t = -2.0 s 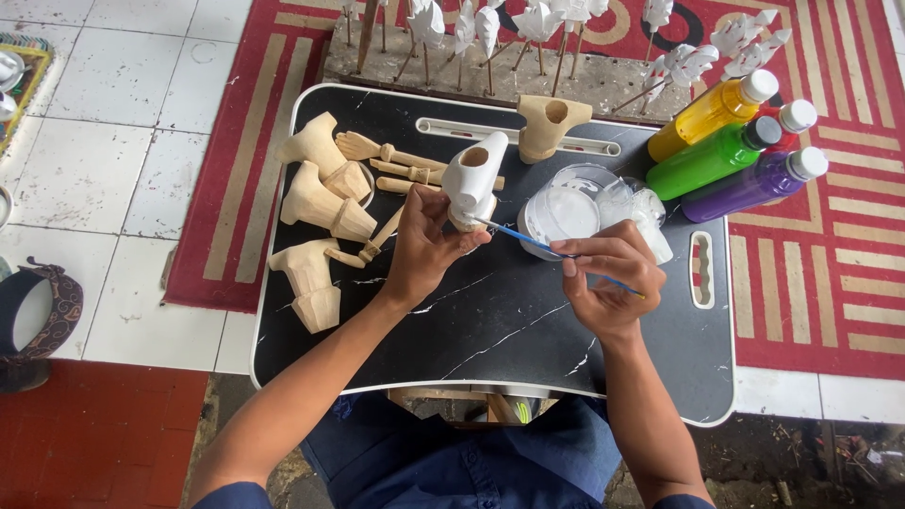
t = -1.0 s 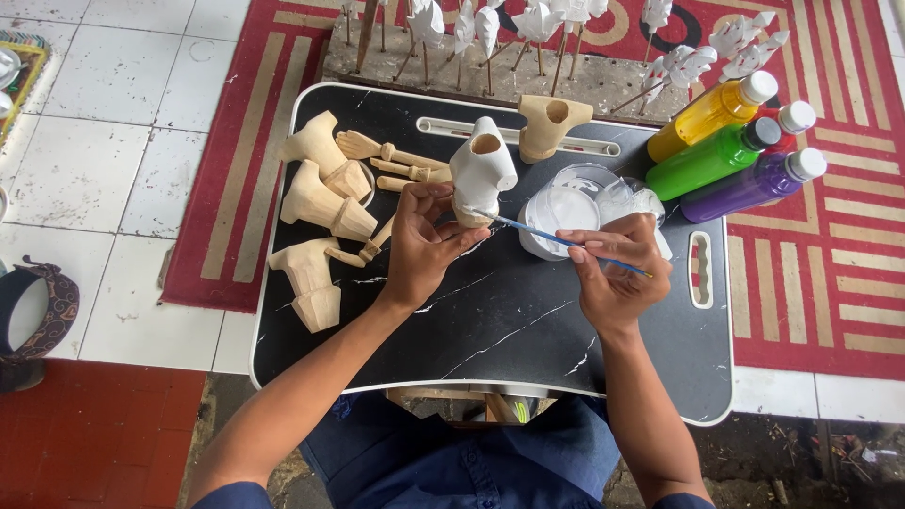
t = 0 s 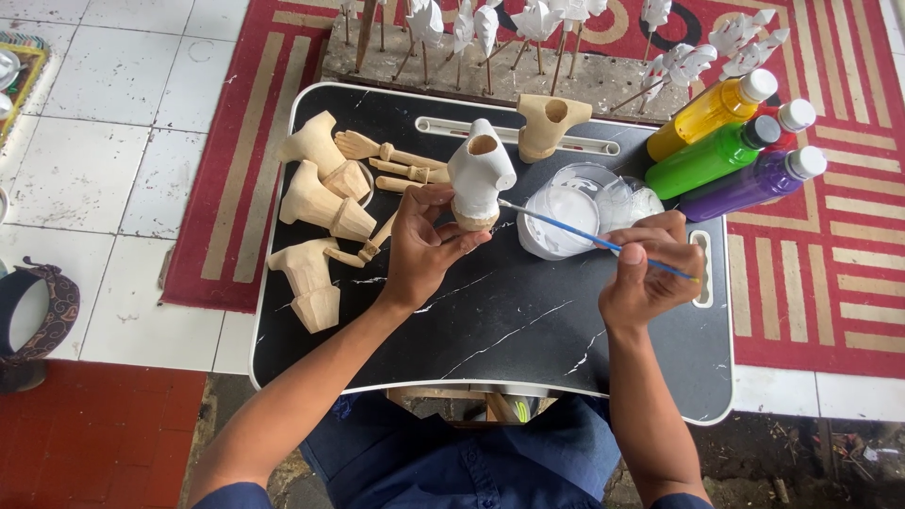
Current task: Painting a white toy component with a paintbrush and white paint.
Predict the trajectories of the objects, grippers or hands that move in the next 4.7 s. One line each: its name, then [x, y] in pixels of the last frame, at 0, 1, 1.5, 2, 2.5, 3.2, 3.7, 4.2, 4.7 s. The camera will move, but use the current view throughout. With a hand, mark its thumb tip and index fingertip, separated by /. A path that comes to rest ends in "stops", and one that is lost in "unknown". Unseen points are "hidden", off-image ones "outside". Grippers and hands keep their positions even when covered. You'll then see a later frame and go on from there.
blue paintbrush: [598, 242] [573, 253] [583, 249] [559, 254] [584, 244] [578, 247] [592, 247] [595, 243] [613, 222]
left hand: [489, 236]/[452, 198] [487, 233]/[453, 199] [484, 235]/[454, 202] [493, 234]/[449, 203] [488, 229]/[447, 199] [482, 238]/[457, 205] [479, 242]/[466, 207] stops
right hand: [630, 244]/[630, 254] [592, 267]/[595, 268] [607, 264]/[609, 261] [566, 265]/[575, 262] [609, 259]/[606, 254] [598, 259]/[606, 255] [616, 261]/[622, 256] [622, 257]/[626, 253] [634, 236]/[638, 239]

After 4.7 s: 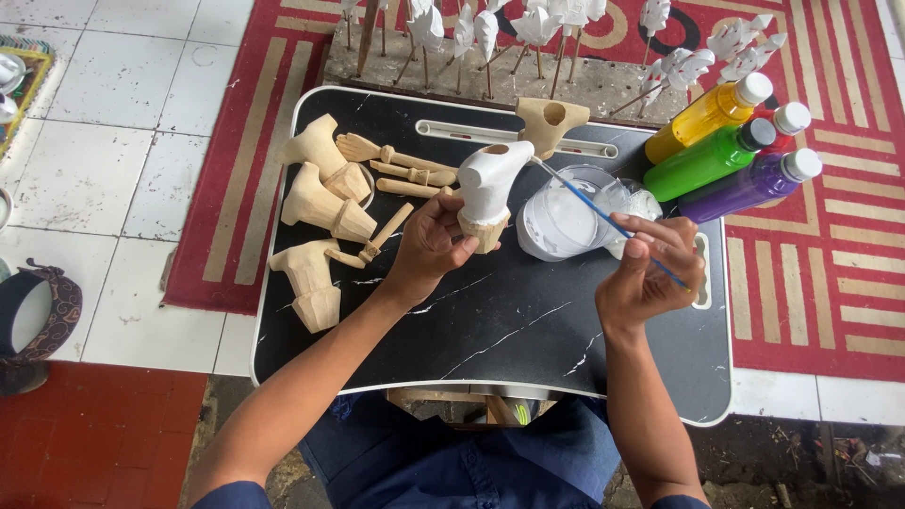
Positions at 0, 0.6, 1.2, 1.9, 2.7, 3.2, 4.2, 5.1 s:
white-painted wooden puppet torso: [488, 191] [480, 177] [472, 171] [475, 176] [476, 177] [475, 176] [485, 176] [487, 184]
blue paintbrush: [611, 222] [596, 234] [560, 252] [572, 248] [580, 242] [610, 225] [555, 251] [549, 254]
left hand: [477, 243]/[465, 207] [485, 235]/[459, 197] [486, 229]/[450, 178] [490, 241]/[461, 195] [484, 240]/[460, 195] [478, 231]/[452, 194] [489, 232]/[449, 196] [494, 231]/[448, 202]
right hand: [631, 237]/[636, 240] [620, 252]/[622, 249] [573, 266]/[583, 261] [585, 261]/[594, 255] [598, 251]/[606, 249] [631, 239]/[636, 242] [565, 265]/[578, 264] [545, 262]/[560, 264]

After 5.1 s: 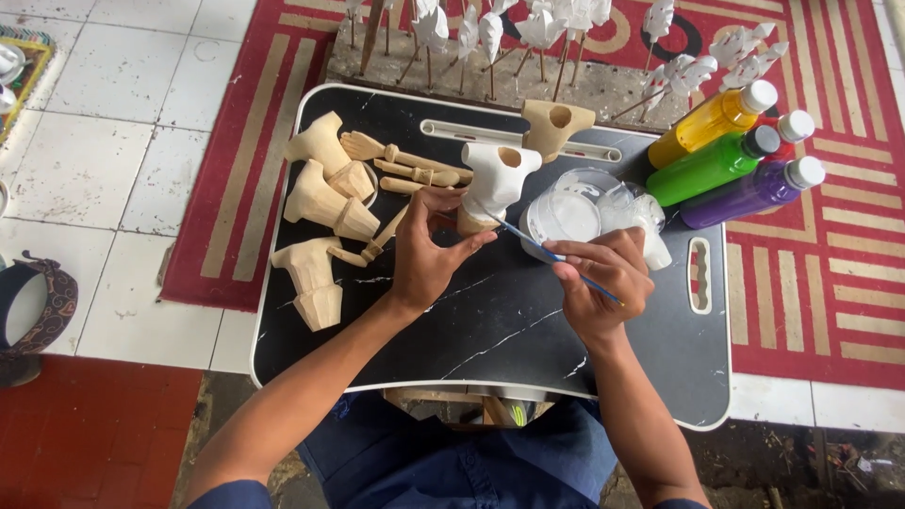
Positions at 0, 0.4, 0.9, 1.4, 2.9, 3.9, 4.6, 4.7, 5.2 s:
white-painted wooden puppet torso: [492, 185] [482, 178] [477, 173] [479, 171] [486, 179] [481, 174] [483, 178] stops
blue paintbrush: [554, 257] [566, 263] [568, 245] [572, 243] [576, 247] [644, 209] [631, 213] stops
right hand: [550, 265]/[565, 267] [570, 266]/[581, 279] [570, 252]/[584, 260] [583, 252]/[590, 253] [589, 264]/[600, 265] [639, 213]/[667, 208] [628, 212]/[647, 213] [629, 211]/[649, 212] [631, 206]/[655, 209]

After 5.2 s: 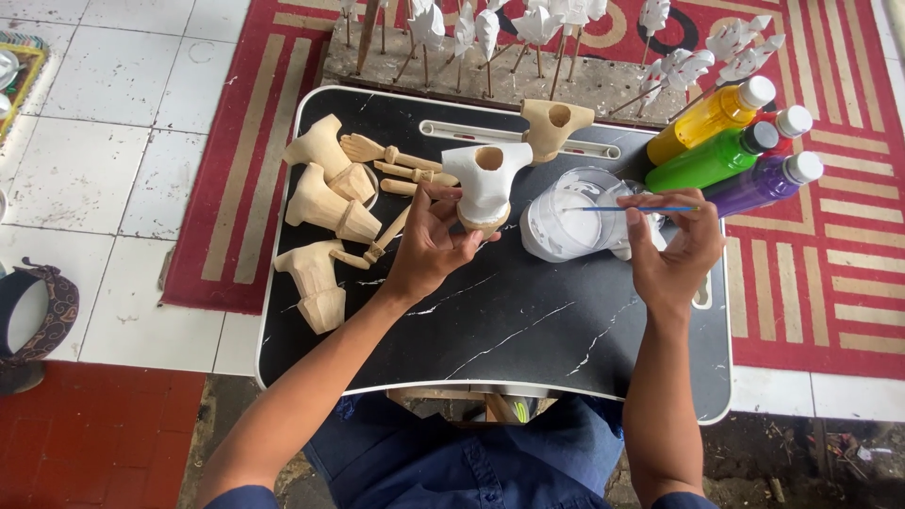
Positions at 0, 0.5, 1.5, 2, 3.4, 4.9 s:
white-painted wooden puppet torso: [485, 185] [490, 185] [472, 174] [469, 172] [470, 175] [478, 182]
blue paintbrush: [633, 209] [703, 217] [546, 259] [558, 263] [559, 258] [589, 235]
left hand: [488, 238]/[461, 197] [489, 243]/[459, 200] [486, 227]/[443, 193] [486, 225]/[440, 194] [488, 228]/[450, 202] [491, 234]/[455, 205]
right hand: [630, 204]/[654, 207] [734, 218]/[766, 230] [552, 275]/[573, 289] [558, 272]/[576, 287] [560, 268]/[576, 288] [596, 245]/[611, 261]

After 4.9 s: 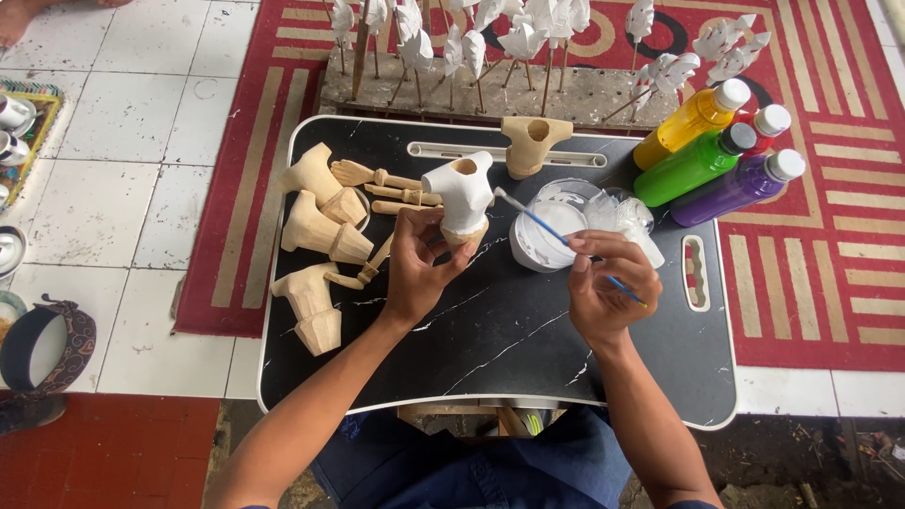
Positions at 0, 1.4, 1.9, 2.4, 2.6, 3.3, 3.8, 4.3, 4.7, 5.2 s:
blue paintbrush: [570, 246] [553, 254] [526, 270] [511, 278] [526, 269] [531, 264] [556, 252] [522, 273] [549, 260] [535, 263]
right hand: [577, 255]/[593, 270] [557, 258]/[568, 278] [525, 280]/[538, 295] [514, 291]/[524, 306] [523, 277]/[537, 295] [536, 270]/[552, 286] [556, 254]/[570, 274] [522, 280]/[536, 297] [548, 265]/[560, 283] [533, 269]/[545, 288]

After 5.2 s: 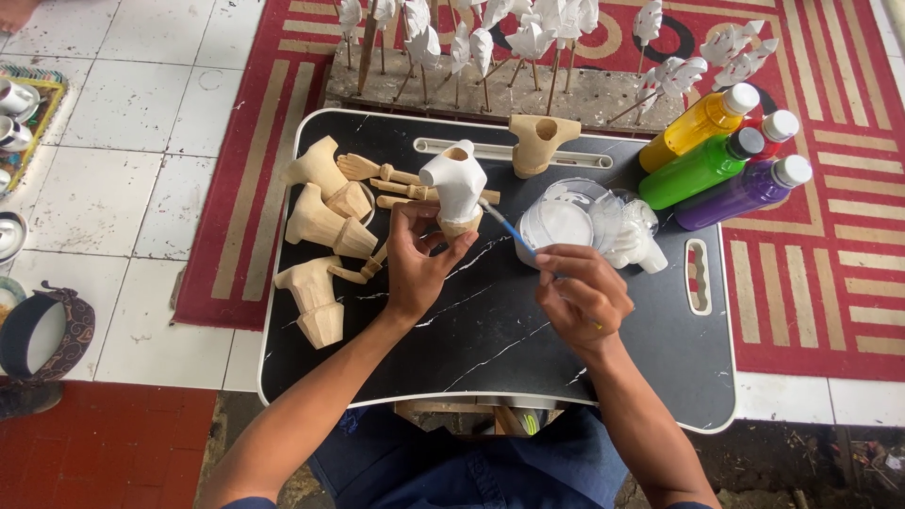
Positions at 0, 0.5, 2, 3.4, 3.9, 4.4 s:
white-painted wooden puppet torso: [455, 188] [457, 188] [458, 191] [469, 199] [470, 197] [487, 213]
blue paintbrush: [540, 262] [536, 268] [535, 278] [559, 263] [585, 249] [581, 243]
left hand: [474, 235]/[434, 215] [481, 238]/[440, 215] [476, 238]/[427, 217] [483, 247]/[440, 221] [481, 249]/[445, 221] [485, 266]/[464, 233]
right hand: [538, 268]/[549, 287] [537, 272]/[553, 289] [534, 283]/[547, 304] [570, 268]/[584, 285] [599, 254]/[624, 269] [604, 243]/[626, 254]

